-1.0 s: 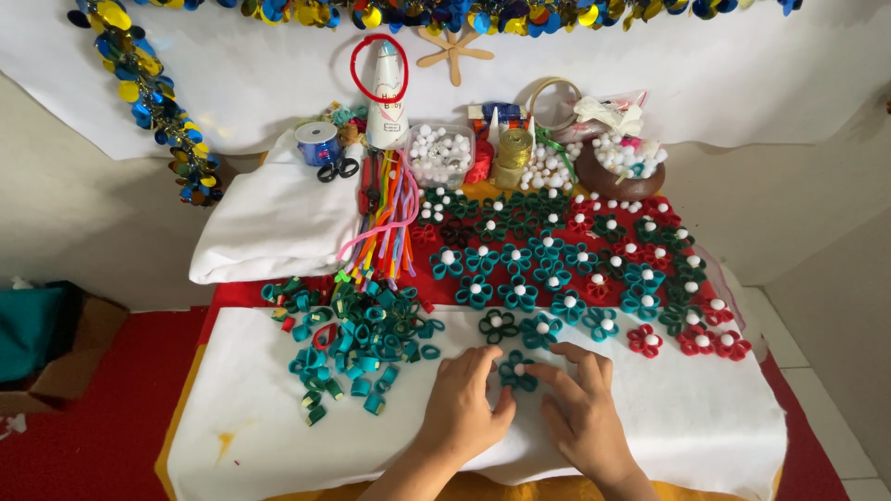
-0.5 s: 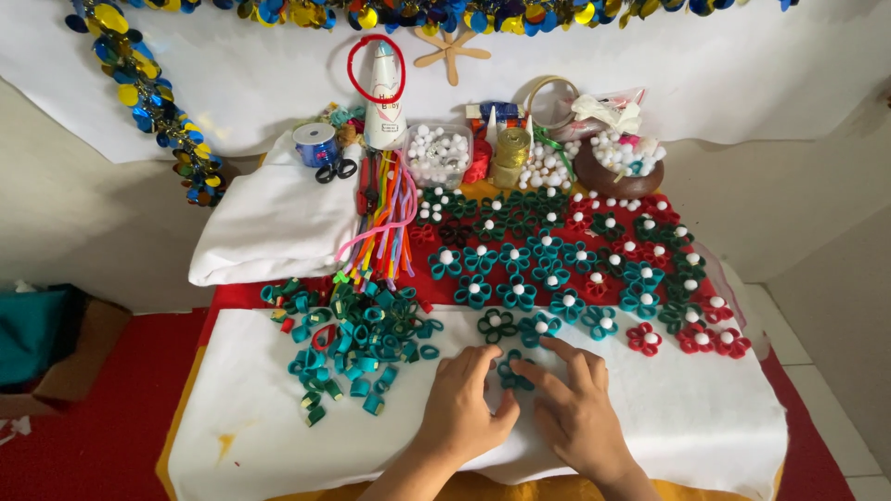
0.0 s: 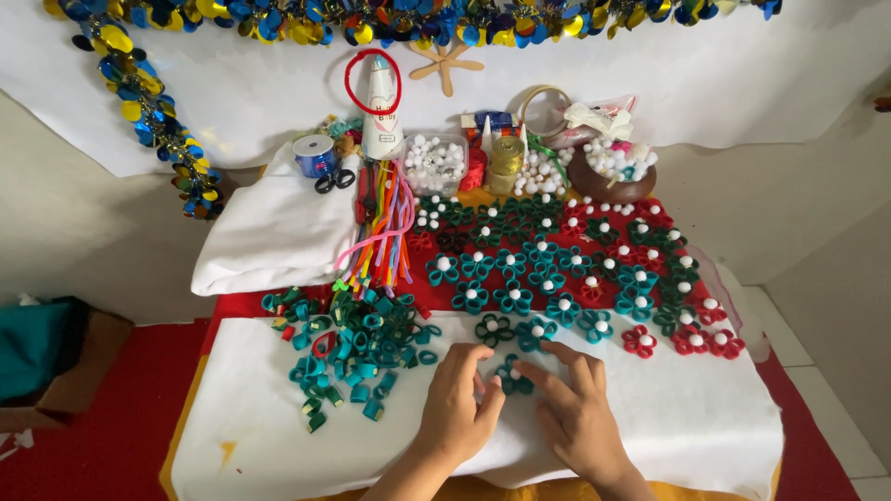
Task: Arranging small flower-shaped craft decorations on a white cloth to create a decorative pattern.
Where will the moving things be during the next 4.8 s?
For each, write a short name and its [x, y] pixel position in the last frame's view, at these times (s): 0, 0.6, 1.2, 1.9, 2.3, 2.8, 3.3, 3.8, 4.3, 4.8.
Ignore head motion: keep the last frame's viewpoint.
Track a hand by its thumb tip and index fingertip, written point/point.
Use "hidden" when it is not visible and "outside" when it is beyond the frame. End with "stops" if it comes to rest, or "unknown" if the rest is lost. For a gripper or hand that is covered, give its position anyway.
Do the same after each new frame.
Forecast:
left hand: [495, 379]/[494, 357] [480, 379]/[490, 373] [482, 378]/[496, 367] [483, 381]/[490, 355] [484, 379]/[493, 367] [389, 331]/[398, 327] [280, 316]/[300, 303] [287, 319]/[305, 308] [312, 306]/[319, 295] [417, 359]/[416, 357]
right hand: [549, 398]/[522, 366] [562, 379]/[547, 365] [561, 383]/[533, 362] [561, 384]/[533, 363] [559, 385]/[540, 358] [559, 386]/[547, 361] [553, 388]/[543, 371] [551, 389]/[540, 375] stops

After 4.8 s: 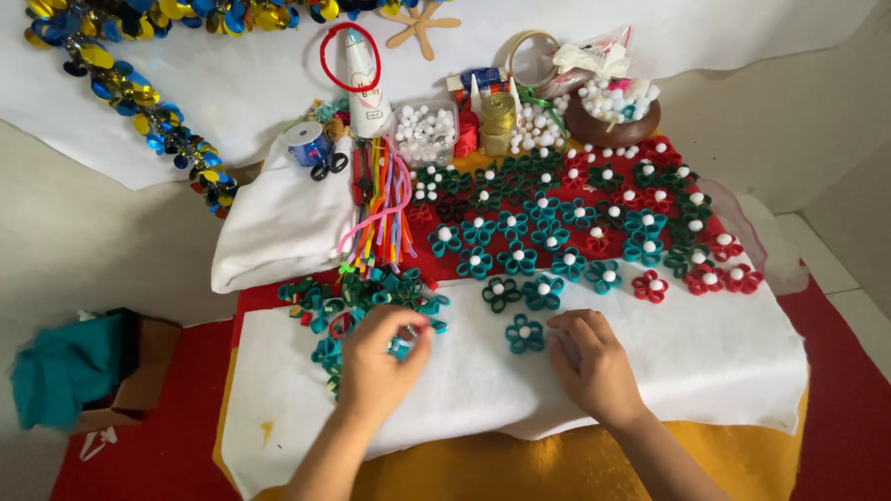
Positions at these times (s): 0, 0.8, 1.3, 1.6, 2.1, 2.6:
teal flower with white pom-pom center: [525, 333] [517, 335] [518, 338] [569, 320] [582, 309] [585, 304]
small red ribbon loop: [415, 330] [468, 357] [468, 356] [468, 356] [471, 354] [475, 348]
left hand: [422, 325]/[420, 323] [474, 353]/[473, 357] [473, 355]/[472, 357] [474, 355]/[471, 358] [476, 357]/[473, 358] [478, 355]/[481, 339]
right hand: [555, 338]/[552, 322] [499, 337]/[515, 307] [507, 334]/[512, 317] [552, 317]/[564, 297] [562, 308]/[577, 283] [548, 324]/[557, 303]

